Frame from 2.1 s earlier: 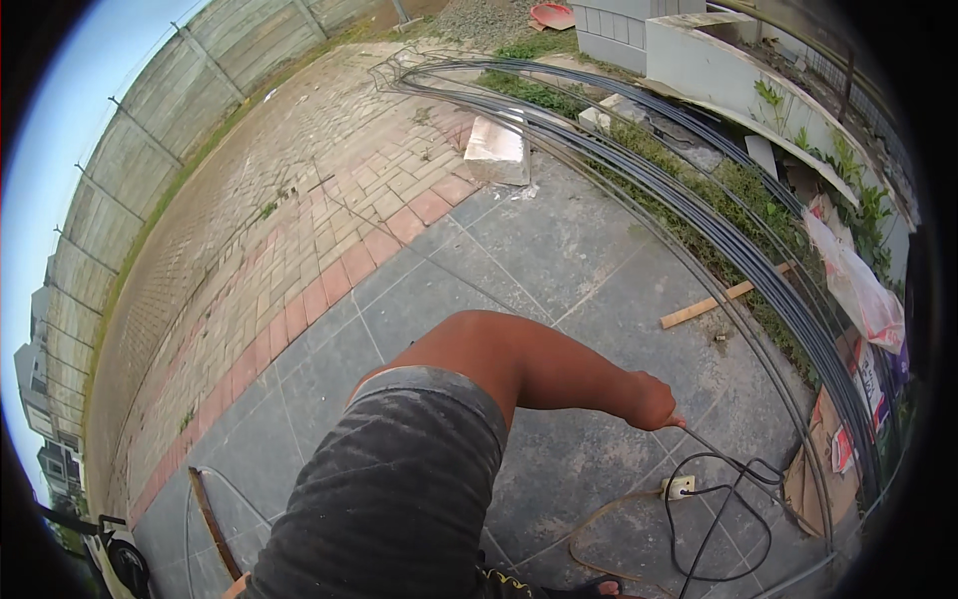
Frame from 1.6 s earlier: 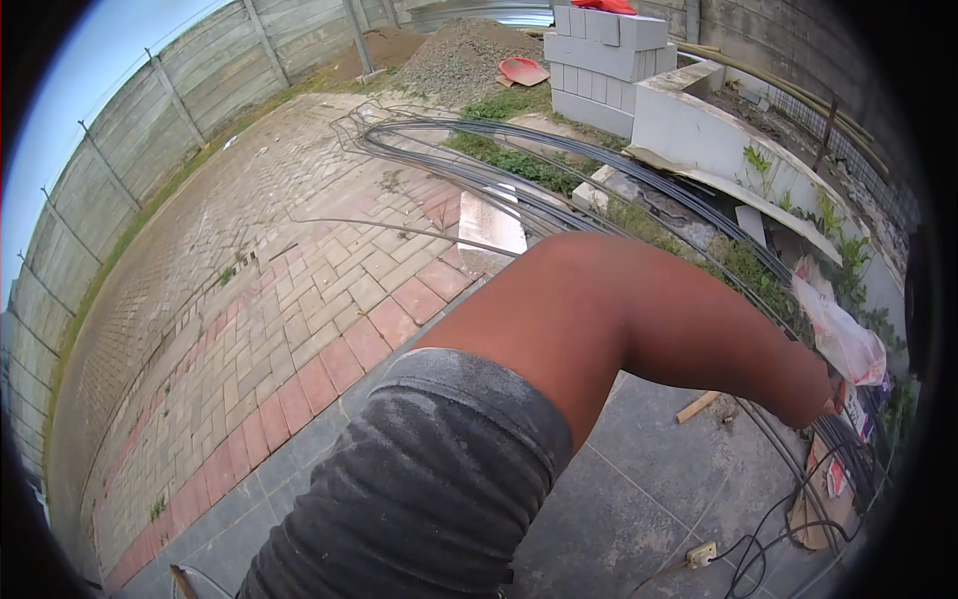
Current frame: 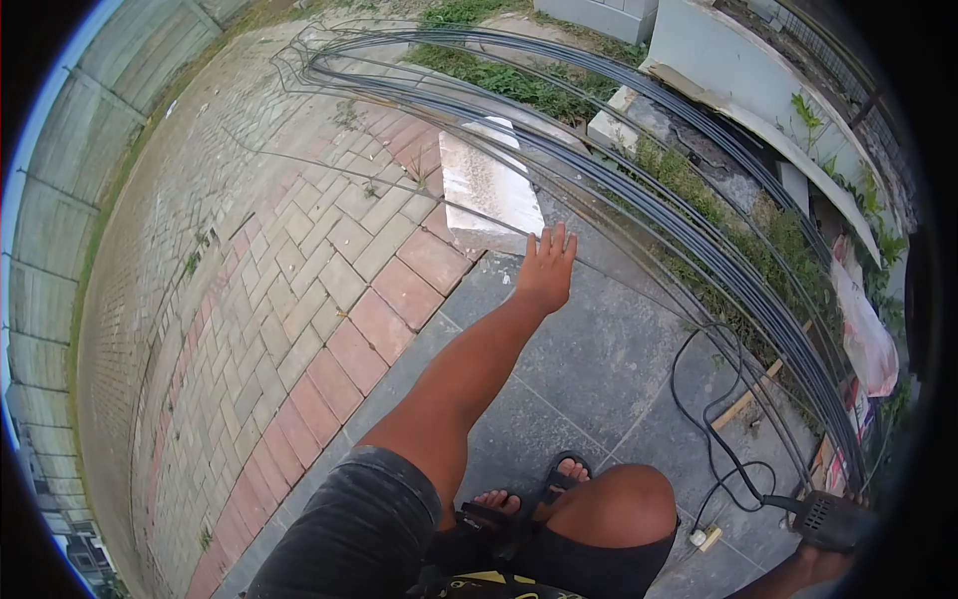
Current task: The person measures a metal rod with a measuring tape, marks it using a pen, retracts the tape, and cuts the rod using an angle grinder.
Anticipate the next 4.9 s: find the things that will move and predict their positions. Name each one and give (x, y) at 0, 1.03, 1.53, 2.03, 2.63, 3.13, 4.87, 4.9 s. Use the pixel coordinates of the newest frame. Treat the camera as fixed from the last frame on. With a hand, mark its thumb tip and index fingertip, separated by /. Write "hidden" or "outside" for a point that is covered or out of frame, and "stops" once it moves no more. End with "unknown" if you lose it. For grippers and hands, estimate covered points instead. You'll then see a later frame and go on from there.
teal corded angle grinder: (835, 523) outside hidden hidden (724, 584) (639, 517) (583, 363) (583, 363)
long thin metal rod: (587, 265) (603, 258) (605, 346) (588, 382) (594, 273) (579, 233) (532, 158) (532, 158)
left hand: (551, 272)/(562, 234) (540, 264)/(555, 250) (515, 301)/(517, 300) (430, 266)/(434, 266) (428, 197)/(431, 199) (512, 237)/(517, 227) (440, 145)/(454, 143) (439, 146)/(453, 144)

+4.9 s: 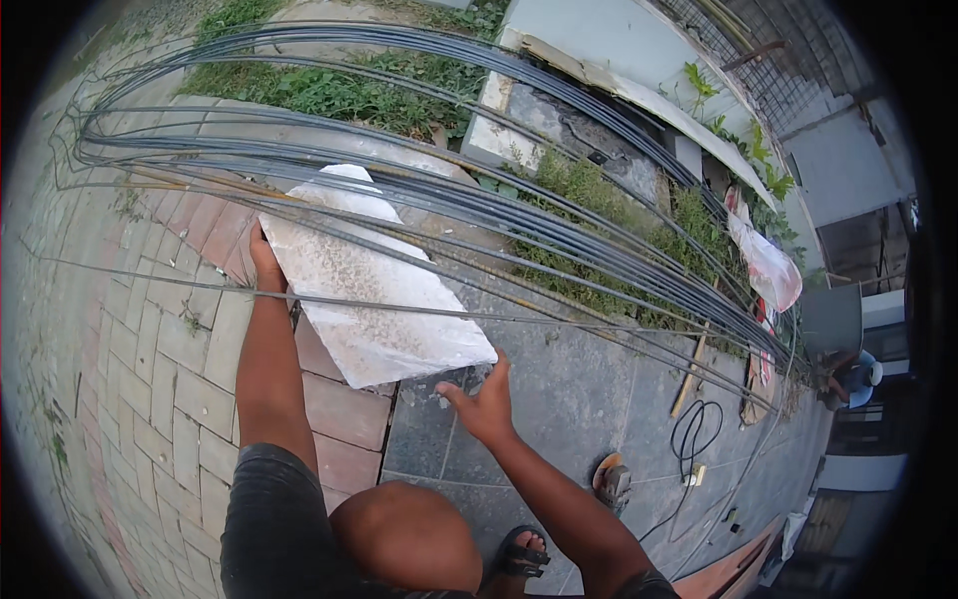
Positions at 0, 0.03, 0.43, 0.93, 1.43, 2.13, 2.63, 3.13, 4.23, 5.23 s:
teal corded angle grinder: (612, 487) (612, 487) (612, 487) (612, 487) (612, 487) (612, 487) (612, 487) (612, 487) (612, 487) (659, 500)
long thin metal rod: (516, 319) (516, 319) (516, 319) (516, 319) (516, 319) (493, 330) (501, 299) (504, 357) (563, 374) (622, 418)
white concrete block: (367, 285) (366, 283) (383, 303) (369, 313) (346, 323) (355, 322) stops
left hand: (263, 219)/(280, 208) (262, 220)/(278, 209) (256, 249)/(266, 242) (246, 250)/(267, 241) (234, 245)/(253, 242) (220, 297)/(231, 287) (232, 291)/(232, 280) (228, 294)/(234, 293) (417, 351)/(422, 345) (595, 533)/(556, 498)
right hand: (447, 399)/(495, 358) (443, 387)/(492, 351) (480, 346)/(508, 322) (460, 374)/(490, 352) (435, 401)/(466, 374) (571, 328)/(579, 304) (568, 289)/(584, 257) (573, 359)/(587, 359) (609, 456)/(630, 430) (600, 498)/(621, 473)

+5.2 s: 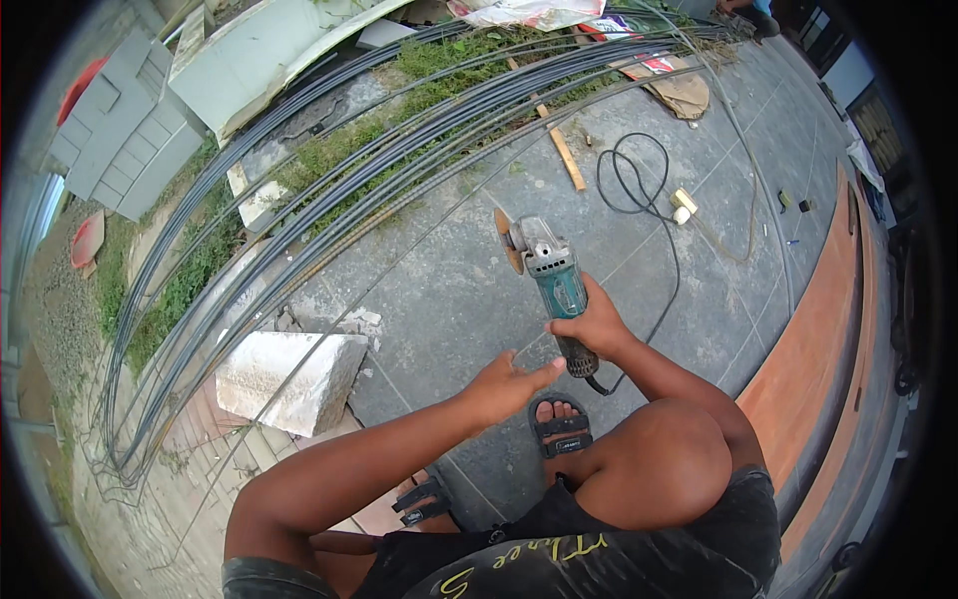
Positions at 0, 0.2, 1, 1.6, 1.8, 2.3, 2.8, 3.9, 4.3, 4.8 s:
teal corded angle grinder: (554, 285) (526, 277) (485, 290) (489, 276) (510, 267) (506, 283) (497, 283) (498, 276) (497, 273) (497, 243)
left hand: (555, 366)/(516, 362) (589, 369)/(571, 340) (547, 365)/(541, 323) (500, 326)/(475, 275) (490, 293)/(469, 262) (479, 291)/(465, 287) (468, 289)/(455, 283) (461, 282)/(440, 267) (468, 282)/(448, 270) (526, 268)/(512, 259)
right hand: (551, 326)/(563, 284) (522, 328)/(529, 274) (499, 330)/(523, 300) (520, 354)/(523, 308) (526, 345)/(523, 318) (523, 366)/(521, 338) (517, 369)/(515, 340) (512, 365)/(511, 338) (513, 358)/(519, 318) (517, 335)/(526, 289)

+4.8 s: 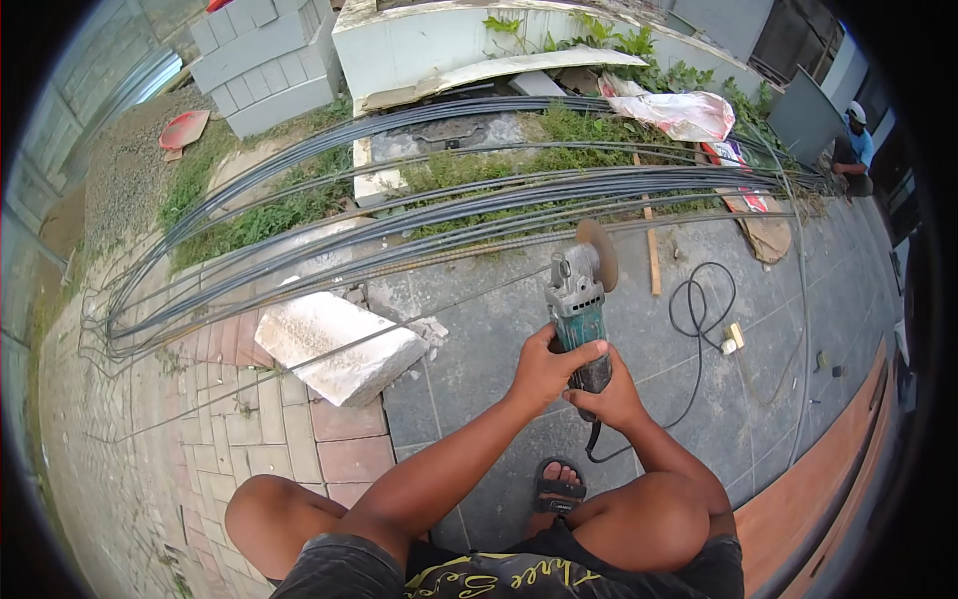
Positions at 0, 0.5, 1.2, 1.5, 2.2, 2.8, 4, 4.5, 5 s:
teal corded angle grinder: (579, 311) (522, 219) (463, 337) (445, 335) stops
long thin metal rod: (467, 297) (467, 297) (467, 297) (467, 297) (409, 324) stops
left hand: (596, 341)/(584, 329) (536, 257)/(537, 247) (467, 366)/(472, 361) (450, 360)/(457, 359) (396, 331)/(392, 328) stops
right hand: (564, 393)/(584, 359) (509, 286)/(520, 271) (443, 380)/(474, 368) (431, 381)/(464, 366) (435, 375)/(469, 353) stops

